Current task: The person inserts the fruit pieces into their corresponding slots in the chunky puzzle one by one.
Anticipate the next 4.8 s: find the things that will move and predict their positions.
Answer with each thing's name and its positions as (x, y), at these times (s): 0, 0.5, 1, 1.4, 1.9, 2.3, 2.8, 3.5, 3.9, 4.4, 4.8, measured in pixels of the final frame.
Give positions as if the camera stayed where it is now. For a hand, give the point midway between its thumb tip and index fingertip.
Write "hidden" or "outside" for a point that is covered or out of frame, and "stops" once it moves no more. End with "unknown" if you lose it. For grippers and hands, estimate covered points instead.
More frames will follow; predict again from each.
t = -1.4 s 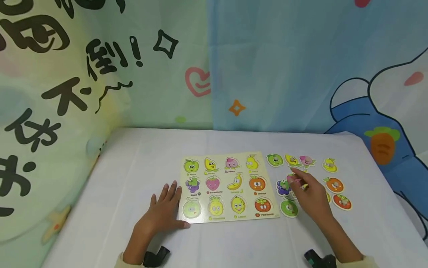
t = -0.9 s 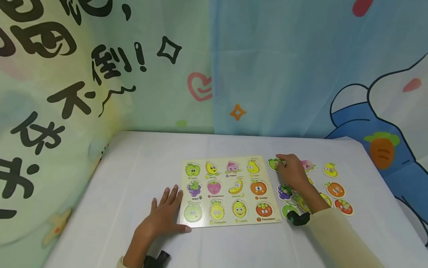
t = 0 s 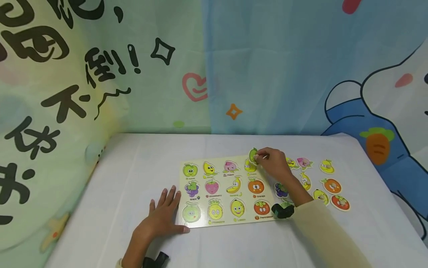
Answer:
green apple puzzle piece: (254, 156) (229, 160) (216, 162) (204, 165) (194, 166) (190, 167) stops
right hand: (263, 154) (238, 159) (225, 161) (214, 164) (204, 165) (201, 165) (200, 166) (201, 165) (226, 152) (260, 149) (291, 150)

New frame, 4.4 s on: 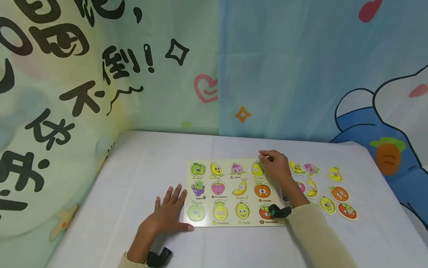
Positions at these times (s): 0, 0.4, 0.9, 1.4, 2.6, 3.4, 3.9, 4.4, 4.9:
yellow mango puzzle piece: (297, 168) (297, 168) (296, 167) (295, 166) (272, 164) (253, 163) (234, 163) (223, 164) (221, 165)
right hand: (267, 152) (299, 155) (305, 162) (301, 164) (280, 161) (261, 161) (242, 161) (232, 164) (230, 165)

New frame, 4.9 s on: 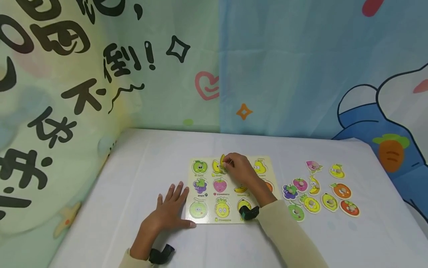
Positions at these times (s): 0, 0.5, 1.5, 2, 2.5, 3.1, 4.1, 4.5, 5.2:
pink peach puzzle piece: (314, 166) (314, 166) (314, 166) (314, 166) (314, 166) (314, 166) (313, 165) (310, 165) (293, 159)
right hand: (231, 162) (226, 164) (225, 165) (230, 163) (250, 157) (280, 156) (322, 160) (316, 162) (300, 157)

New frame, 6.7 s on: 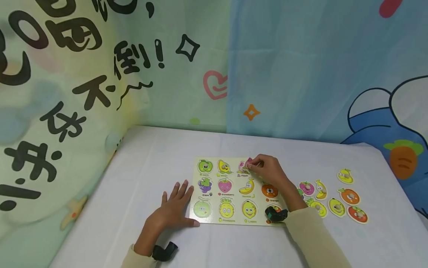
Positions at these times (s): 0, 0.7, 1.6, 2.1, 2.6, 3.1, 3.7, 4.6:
right hand: (257, 165) (251, 165) (270, 163) (298, 162) (320, 164) (354, 170) (357, 173) (352, 172)

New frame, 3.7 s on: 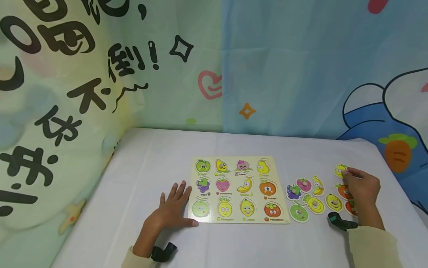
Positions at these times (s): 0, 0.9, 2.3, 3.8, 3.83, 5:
yellow pear puzzle piece: (342, 171) (340, 171) (281, 162) (264, 166) stops
right hand: (352, 168) (348, 168) (289, 158) (271, 165) (270, 165) (275, 164)

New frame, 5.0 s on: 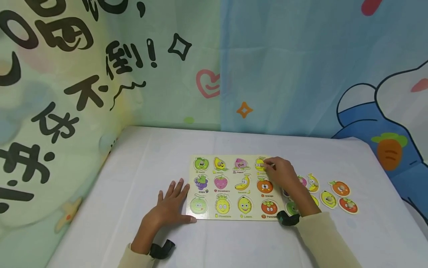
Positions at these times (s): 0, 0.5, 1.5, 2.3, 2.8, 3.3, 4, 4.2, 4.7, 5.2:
purple grape puzzle piece: (286, 192) (286, 192) (287, 189) (273, 179) (244, 176) (217, 178) (203, 180) (202, 180) stops
right hand: (272, 162) (287, 169) (291, 186) (281, 176) (252, 174) (226, 176) (213, 179) (212, 179) stops

